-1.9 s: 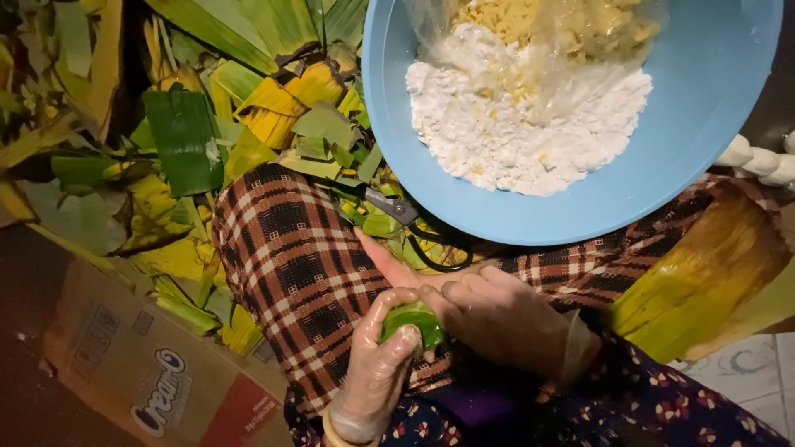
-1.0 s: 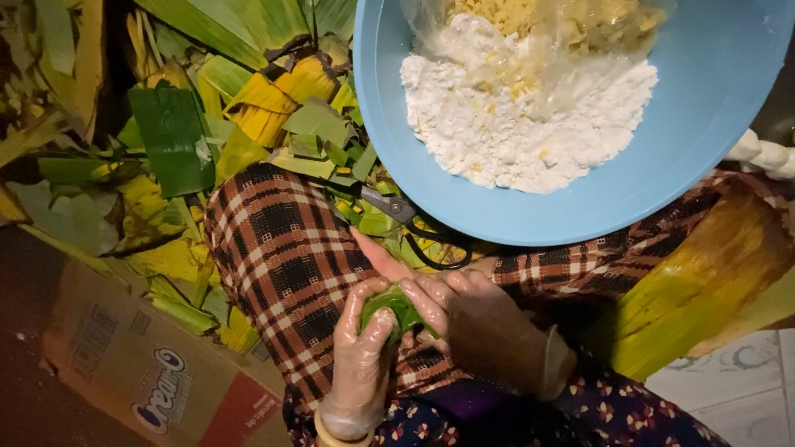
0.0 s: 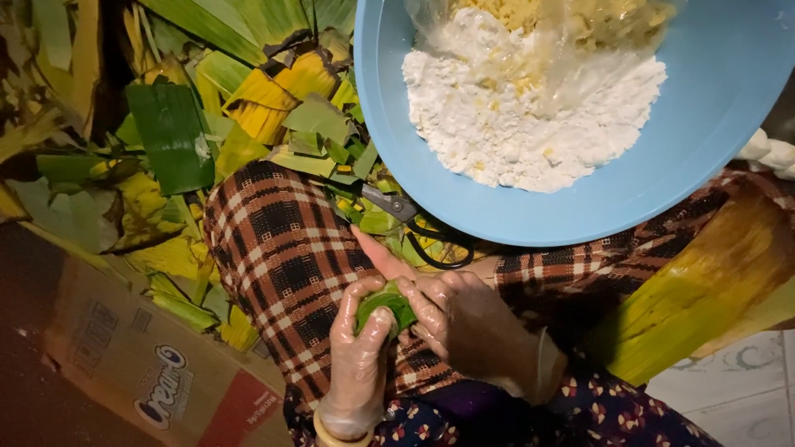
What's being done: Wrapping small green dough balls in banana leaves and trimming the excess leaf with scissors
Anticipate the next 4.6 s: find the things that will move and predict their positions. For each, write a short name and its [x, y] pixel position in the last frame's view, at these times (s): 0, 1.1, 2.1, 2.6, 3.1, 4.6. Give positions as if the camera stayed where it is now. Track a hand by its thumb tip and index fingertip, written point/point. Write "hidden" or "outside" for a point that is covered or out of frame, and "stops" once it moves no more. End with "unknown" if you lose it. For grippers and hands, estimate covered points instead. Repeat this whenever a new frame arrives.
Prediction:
green banana leaf parcel: [384, 308] [386, 304] [388, 300] [387, 299] [388, 295] [389, 291]
left hand: [391, 311]/[382, 288] [396, 305]/[385, 284] [399, 304]/[388, 282] [400, 302]/[388, 280] [399, 298]/[389, 280] [400, 294]/[390, 274]
right hand: [415, 329]/[401, 281] [410, 323]/[404, 276] [413, 319]/[406, 277] [418, 315]/[407, 269] [419, 311]/[407, 267] [418, 309]/[403, 261]

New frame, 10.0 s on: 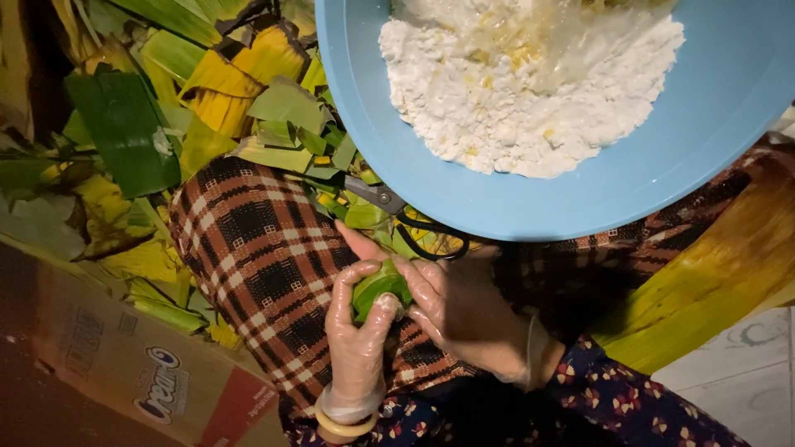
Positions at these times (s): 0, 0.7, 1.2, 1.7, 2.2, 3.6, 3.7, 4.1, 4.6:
green banana leaf parcel: [380, 291] [380, 288] [380, 288] [380, 289] [380, 288] [382, 288] [383, 289] [382, 290] [356, 304]
left hand: [391, 295]/[380, 270] [391, 293]/[380, 270] [393, 294]/[380, 269] [392, 293]/[379, 273] [392, 295]/[379, 278] [392, 294]/[380, 278] [393, 295]/[381, 278] [379, 301]/[368, 279] [330, 327]/[325, 294]
right hand: [410, 311]/[396, 257] [409, 307]/[393, 256] [408, 309]/[394, 256] [411, 309]/[396, 255] [411, 308]/[395, 254] [411, 309]/[398, 254] [412, 307]/[397, 255] [430, 285]/[414, 240] [429, 245]/[429, 205]

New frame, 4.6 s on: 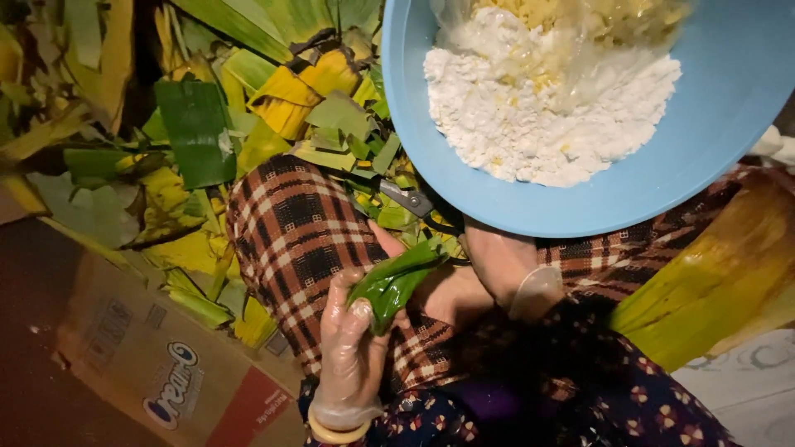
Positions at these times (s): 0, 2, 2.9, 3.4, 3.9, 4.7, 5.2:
green banana leaf parcel: [390, 287] [397, 296] [304, 271] [347, 282] [365, 286] [394, 296] [371, 282]
black-handled scissors: [417, 204] [417, 204] [444, 293] [420, 306] [443, 297] [412, 186] [412, 186]
left hand: [368, 304]/[362, 278] [388, 309]/[410, 266] [283, 292]/[265, 261] [322, 298]/[316, 268] [346, 297]/[340, 269] [387, 324]/[384, 270] [358, 312]/[345, 246]
right hand: [454, 244]/[454, 210] [390, 307]/[369, 244] [444, 312]/[433, 277] [432, 382]/[418, 306] [454, 323]/[447, 307] [407, 318]/[398, 266] [396, 303]/[387, 259]

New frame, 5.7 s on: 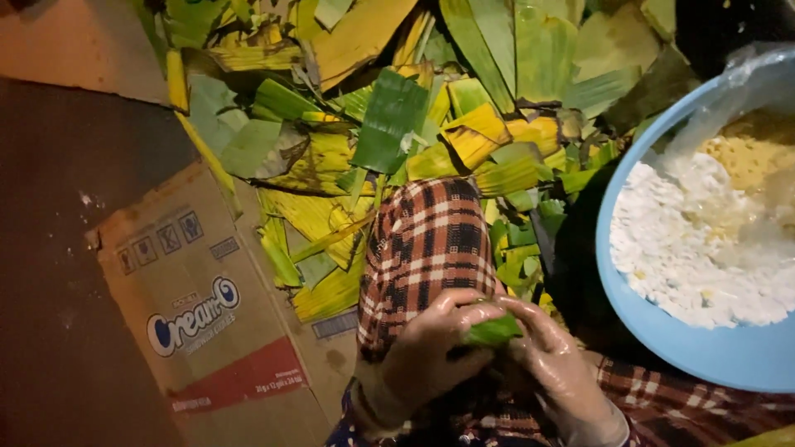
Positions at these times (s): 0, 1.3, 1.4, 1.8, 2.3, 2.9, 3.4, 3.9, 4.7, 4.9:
green banana leaf parcel: [492, 328] [531, 356] [446, 356] [446, 326] [441, 324] [480, 398] [485, 367] [470, 344] [461, 356] [463, 356]
speckled yellow banana leaf: [316, 221] [440, 274] [441, 277] [458, 283] [451, 281] [464, 285] [471, 277] stops
thin leaf tying strip: hidden hidden hidden hidden hidden hidden [456, 305] [456, 373] hidden hidden
left hand: [489, 348]/[500, 309] [393, 385]/[366, 331] [385, 392]/[358, 331] [429, 355]/[407, 297] [386, 324]/[388, 329] [451, 344]/[471, 333] [425, 352]/[430, 333] [443, 374]/[447, 364] [458, 389]/[456, 351] [429, 376]/[462, 371]
right hand: [506, 341]/[498, 304] [568, 403]/[561, 331] [479, 375]/[451, 332] [473, 336]/[452, 298] [468, 334]/[451, 298] [514, 408]/[468, 321] [516, 382]/[482, 328] [492, 366]/[471, 319] [474, 343]/[467, 329] [474, 353]/[473, 349]

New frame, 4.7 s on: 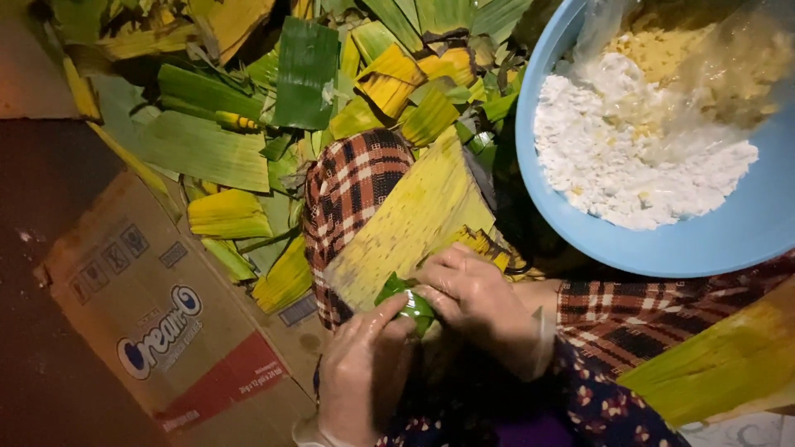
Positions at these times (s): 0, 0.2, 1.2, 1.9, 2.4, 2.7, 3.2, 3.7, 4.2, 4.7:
green banana leaf parcel: [407, 304] [407, 302] [405, 303] [423, 296] [435, 299] [436, 290] [443, 305] [439, 299] stops
thin leaf tying strip: hidden hidden [409, 300] [422, 285] [434, 291] [440, 284] [453, 300] [444, 299] stops
left hand: [408, 336]/[406, 302] [381, 331]/[410, 318] [382, 340]/[374, 308] [421, 358]/[390, 271] [425, 299]/[446, 256] [437, 337]/[422, 256] [436, 298]/[454, 272] [431, 288]/[451, 266] [434, 286]/[452, 264] [427, 283]/[446, 262]
right hand: [417, 289]/[409, 277] [412, 295]/[409, 291] [416, 305]/[411, 297] [444, 314]/[440, 311] [443, 326]/[449, 311] [459, 296]/[463, 293] [459, 316]/[471, 317] [451, 301]/[450, 302] [453, 295]/[461, 297] [454, 298]/[453, 296]

